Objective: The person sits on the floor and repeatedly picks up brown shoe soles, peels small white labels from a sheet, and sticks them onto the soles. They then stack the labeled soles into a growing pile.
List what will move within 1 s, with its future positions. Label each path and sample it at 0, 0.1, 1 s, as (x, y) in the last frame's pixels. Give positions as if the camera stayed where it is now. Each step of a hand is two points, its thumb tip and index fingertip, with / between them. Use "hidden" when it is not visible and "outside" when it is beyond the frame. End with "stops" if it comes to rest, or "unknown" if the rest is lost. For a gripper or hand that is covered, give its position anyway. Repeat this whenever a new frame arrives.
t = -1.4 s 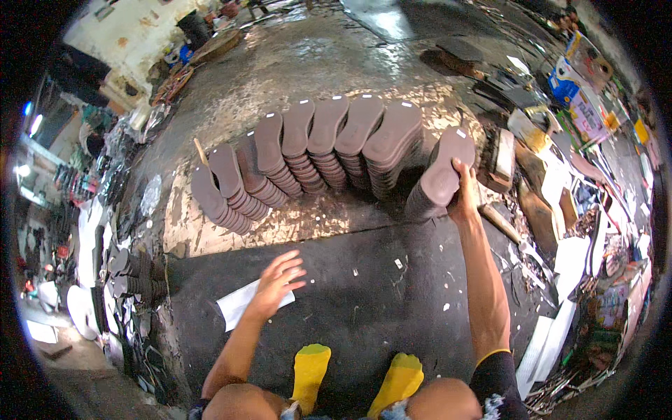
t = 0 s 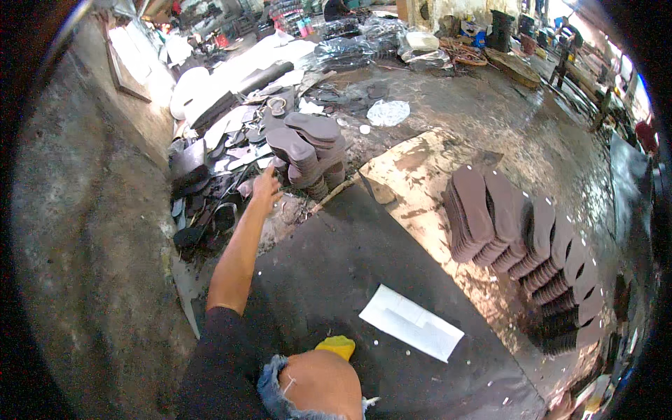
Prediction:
stack of unlabeled brown soles: (314, 129) (314, 129) (341, 132)
left hand: (274, 165)/(275, 174) (283, 148)/(281, 159) (288, 148)/(295, 152)
right hand: (570, 387)/(574, 389) (575, 365)/(581, 361) (375, 140)/(368, 151)

